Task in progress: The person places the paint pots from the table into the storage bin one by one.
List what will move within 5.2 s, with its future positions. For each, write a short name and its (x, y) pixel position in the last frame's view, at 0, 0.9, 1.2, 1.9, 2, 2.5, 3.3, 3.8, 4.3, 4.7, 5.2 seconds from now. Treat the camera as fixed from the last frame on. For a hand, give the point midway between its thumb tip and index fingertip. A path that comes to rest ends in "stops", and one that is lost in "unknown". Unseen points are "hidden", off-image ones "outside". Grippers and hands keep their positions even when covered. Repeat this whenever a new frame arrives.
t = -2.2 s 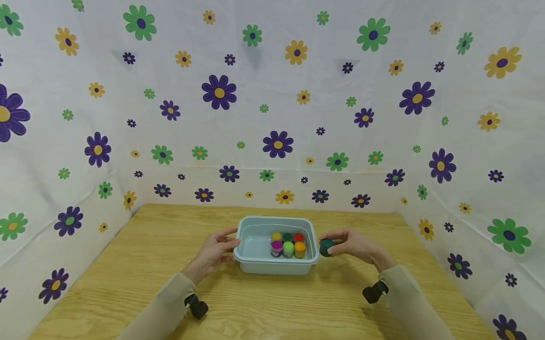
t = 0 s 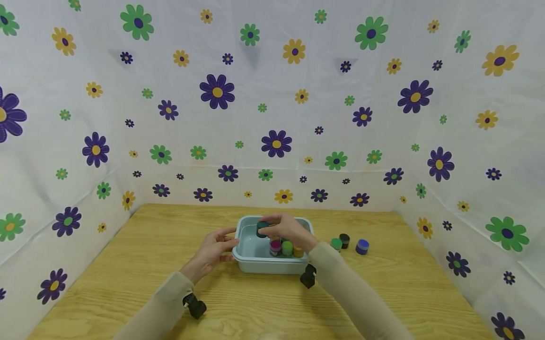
right hand: (261, 225) (264, 230) (264, 231) (266, 232) (267, 232) (268, 233) (280, 231) (304, 225) (324, 226) (331, 229) (333, 234)

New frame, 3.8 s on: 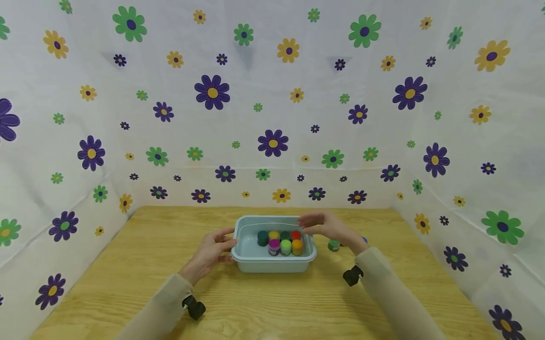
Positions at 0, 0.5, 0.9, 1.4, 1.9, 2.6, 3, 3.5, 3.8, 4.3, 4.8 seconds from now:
green paint pot: (334, 245) (334, 245) (334, 245) (334, 243) (331, 247) (327, 246) (322, 236) (315, 221) (305, 222) (285, 231) (266, 237)
right hand: (302, 223) (321, 224) (329, 228) (331, 232) (329, 238) (324, 242) (320, 231) (312, 216) (302, 219) (283, 226) (265, 232)

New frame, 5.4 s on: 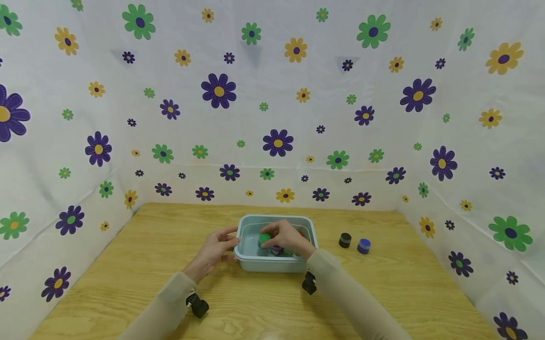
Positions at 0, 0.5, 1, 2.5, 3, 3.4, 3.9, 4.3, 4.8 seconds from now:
right hand: (263, 237) (263, 240) (264, 242) (290, 229) (307, 225) (321, 226) (340, 228) (340, 232) (335, 237)

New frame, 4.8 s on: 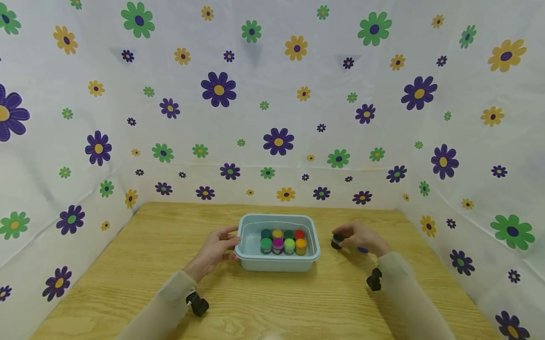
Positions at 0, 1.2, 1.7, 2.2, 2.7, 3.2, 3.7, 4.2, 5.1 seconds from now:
black paint pot: (337, 241) (322, 227) (306, 225) (292, 226) (276, 230) (262, 228) (255, 225) (256, 229) (256, 236)
right hand: (336, 236) (318, 223) (302, 222) (289, 225) (272, 226) (259, 222) (253, 220) (253, 224) (256, 231)

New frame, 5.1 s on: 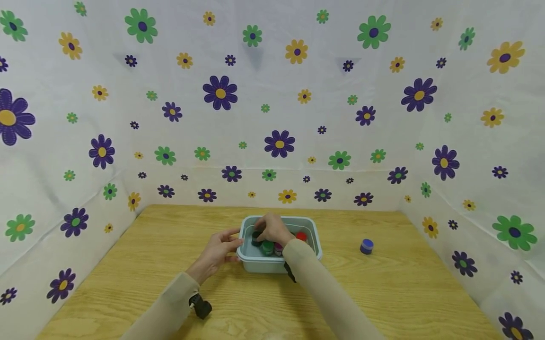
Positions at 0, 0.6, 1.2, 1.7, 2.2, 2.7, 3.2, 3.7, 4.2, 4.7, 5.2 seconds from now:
right hand: (257, 233) (259, 229) (268, 225) (274, 227) (285, 225) (305, 215) (324, 217) (342, 222) (358, 228) (362, 236) (360, 242)

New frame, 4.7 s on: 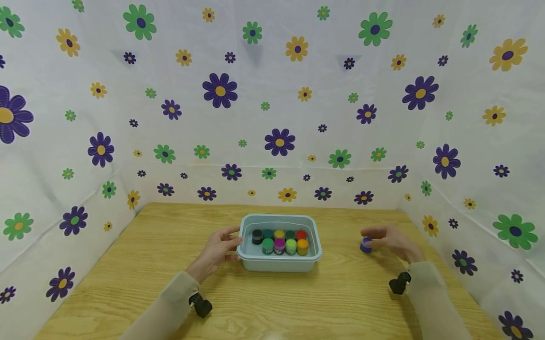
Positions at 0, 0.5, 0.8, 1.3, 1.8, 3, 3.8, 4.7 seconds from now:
blue paint pot: (366, 245) (366, 245) (361, 246) (347, 244) (331, 235) (299, 228) (272, 234) (257, 240)
right hand: (362, 235) (360, 240) (357, 240) (345, 239) (327, 229) (295, 224) (269, 230) (255, 236)

